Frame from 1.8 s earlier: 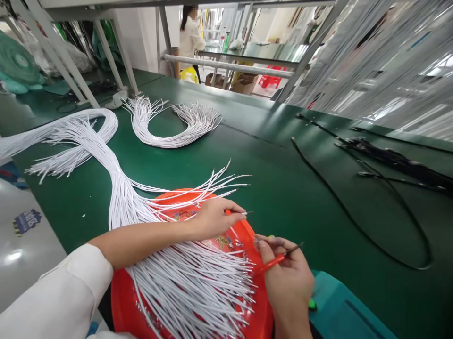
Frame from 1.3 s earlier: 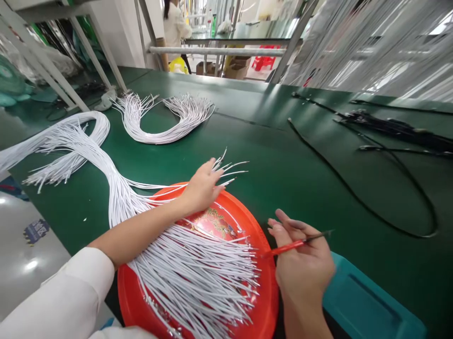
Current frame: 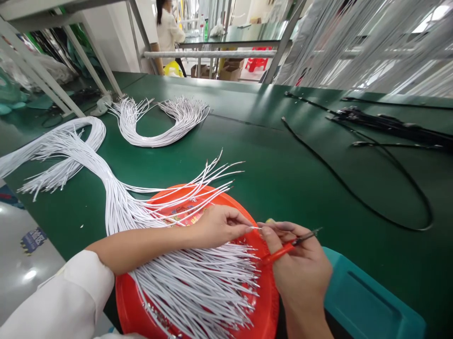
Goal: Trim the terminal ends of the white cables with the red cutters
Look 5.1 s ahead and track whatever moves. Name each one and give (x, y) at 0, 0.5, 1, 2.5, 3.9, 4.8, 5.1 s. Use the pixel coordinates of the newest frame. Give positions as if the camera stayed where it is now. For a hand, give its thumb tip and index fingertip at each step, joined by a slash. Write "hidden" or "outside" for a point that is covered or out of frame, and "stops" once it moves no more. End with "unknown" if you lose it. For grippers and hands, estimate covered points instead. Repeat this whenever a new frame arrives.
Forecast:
red-handled cutters: (287, 248) (280, 246) (269, 250) (280, 246) (252, 247) (271, 249) (267, 243)
white cable: (251, 228) (250, 227) (247, 226) (248, 230) (242, 224) (242, 221) (243, 226)
left hand: (251, 228)/(249, 230) (249, 230)/(249, 229) (245, 230)/(246, 235) (246, 232)/(246, 234) (246, 225)/(245, 228) (240, 222)/(241, 225) (239, 228)/(240, 230)
right hand: (262, 226)/(273, 225) (258, 226)/(266, 225) (253, 229)/(262, 227) (256, 227)/(269, 228) (237, 237)/(238, 235) (249, 232)/(254, 225) (252, 231)/(254, 220)

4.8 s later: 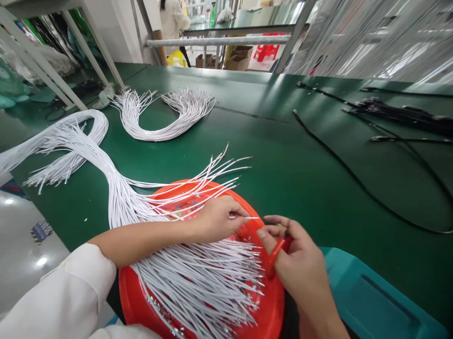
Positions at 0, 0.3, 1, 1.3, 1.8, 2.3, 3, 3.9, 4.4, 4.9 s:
red-handled cutters: (279, 249) (274, 242) (261, 241) (278, 251) (296, 251) (286, 246) (299, 251) (310, 243) (318, 246) (283, 242)
white cable: (248, 218) (248, 224) (242, 233) (253, 237) (263, 237) (258, 224) (250, 215) (219, 170) hidden hidden
white cable: hidden hidden hidden hidden hidden hidden hidden (239, 230) (252, 231) (255, 223)
left hand: (246, 219)/(247, 223) (244, 225)/(245, 228) (235, 234)/(239, 237) (242, 235)/(248, 243) (257, 236)/(262, 236) (255, 226)/(252, 228) (246, 213)/(245, 217) (219, 181)/(221, 172) (248, 230)/(251, 233) (247, 226)/(254, 232)
right hand: (256, 230)/(261, 223) (259, 229)/(260, 218) (253, 240)/(249, 238) (249, 241)/(266, 242) (265, 235)/(277, 232) (264, 226)/(280, 227) (268, 227)/(287, 239) (287, 218)/(299, 225) (290, 220)/(302, 224) (262, 224)/(272, 224)

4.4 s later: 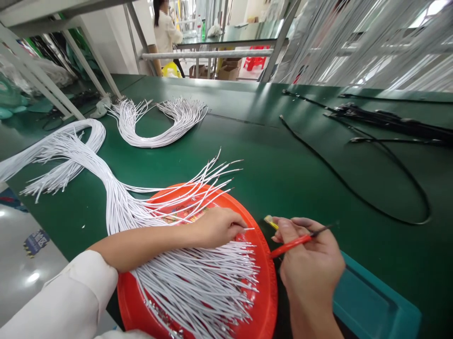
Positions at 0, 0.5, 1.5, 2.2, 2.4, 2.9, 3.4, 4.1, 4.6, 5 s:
red-handled cutters: (303, 240) (273, 239) (272, 240) (250, 243) (251, 244) (277, 241) (255, 240) (278, 243) (276, 237) (276, 236)
white cable: (245, 230) (246, 222) (245, 220) (244, 222) (244, 222) (247, 223) (237, 230) (251, 236) (238, 203) (199, 156)
left hand: (241, 230)/(245, 233) (240, 225)/(247, 232) (242, 221)/(245, 226) (239, 222)/(243, 230) (238, 221)/(241, 229) (239, 222)/(243, 229) (233, 228)/(238, 235) (238, 233)/(250, 237) (234, 203)/(238, 203) (200, 158)/(200, 148)
right hand: (277, 217)/(289, 222) (253, 223)/(263, 223) (254, 224)/(260, 225) (236, 235)/(239, 235) (237, 235)/(239, 236) (257, 226)/(262, 221) (252, 241)/(242, 231) (252, 231)/(262, 229) (256, 222)/(267, 223) (263, 219)/(270, 221)

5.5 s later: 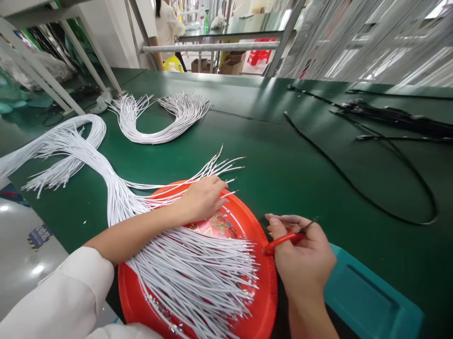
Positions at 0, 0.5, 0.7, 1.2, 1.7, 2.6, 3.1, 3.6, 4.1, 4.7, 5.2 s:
red-handled cutters: (292, 236) (301, 242) (308, 245) (313, 244) (307, 242) (301, 243) (295, 243) (268, 243) (282, 241) (275, 240) (255, 240)
small bunch of white cables: (205, 175) (202, 179) (195, 179) (200, 179) stops
white cable: hidden hidden hidden (243, 238) (238, 232) (255, 218) (258, 225) (248, 221) (252, 224) (250, 221) (249, 214)
left hand: (226, 199)/(225, 187) (196, 182)/(191, 186) (193, 175)/(191, 171) (244, 238)/(238, 238) (239, 243)/(231, 240) (251, 219)/(253, 222) (253, 222)/(258, 224) (246, 225)/(247, 227) (249, 226)/(250, 228) (247, 224)/(244, 226) (253, 219)/(247, 219)
right hand: (273, 217)/(280, 219) (281, 220)/(287, 222) (285, 220)/(294, 222) (290, 221)/(297, 223) (283, 220)/(292, 222) (278, 220)/(289, 223) (269, 221)/(282, 223) (256, 226)/(261, 224) (262, 220)/(272, 224) (257, 222)/(265, 223) (242, 229)/(244, 228)

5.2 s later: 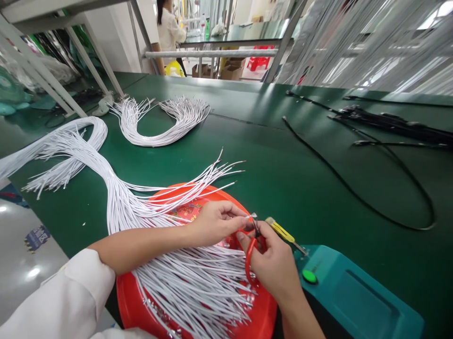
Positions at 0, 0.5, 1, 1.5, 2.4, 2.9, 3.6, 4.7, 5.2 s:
red-handled cutters: (253, 243) (251, 243) (251, 243) (276, 242) (268, 244) (282, 239) (261, 243) (261, 233) (277, 236)
white cable: (248, 218) (249, 224) (249, 225) (249, 221) (249, 228) (249, 224) (245, 224) (238, 195) (203, 161)
left hand: (252, 222)/(246, 222) (248, 228)/(246, 228) (248, 229)/(245, 228) (245, 223)/(242, 223) (248, 229)/(246, 234) (243, 224)/(244, 226) (241, 223)/(243, 228) (236, 197)/(240, 193) (198, 155)/(195, 138)
right hand: (240, 232)/(242, 231) (239, 234)/(240, 235) (238, 234)/(241, 237) (254, 225)/(263, 223) (256, 231)/(256, 225) (260, 221)/(265, 221) (251, 226)/(256, 224) (251, 222)/(255, 220) (260, 218)/(268, 219)

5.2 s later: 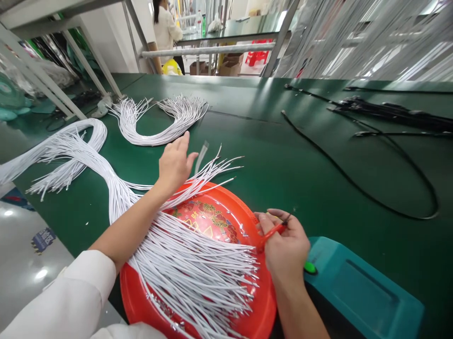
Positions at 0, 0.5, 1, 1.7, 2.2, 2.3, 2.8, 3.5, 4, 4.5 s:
red-handled cutters: (277, 229) (303, 237) (320, 246) (324, 246) (329, 246) (329, 247) (329, 248) (329, 248) (295, 245) (268, 245)
white cable: hidden hidden hidden (237, 236) (239, 242) (237, 244) (236, 246) (269, 236) (257, 226) (254, 214)
left hand: (196, 152)/(193, 136) (210, 200)/(210, 198) (223, 225)/(219, 217) (227, 243)/(225, 240) (229, 246)/(225, 243) (227, 247)/(223, 245) (228, 253)/(223, 249) (267, 239)/(270, 237) (258, 229)/(259, 228) (255, 217)/(257, 219)
right hand: (260, 212)/(268, 213) (276, 214)/(288, 216) (289, 218)/(304, 219) (290, 218)/(307, 218) (294, 218)/(310, 219) (295, 217)/(311, 218) (295, 218)/(310, 219) (295, 219)/(308, 220) (267, 222)/(278, 221) (251, 227)/(256, 226)

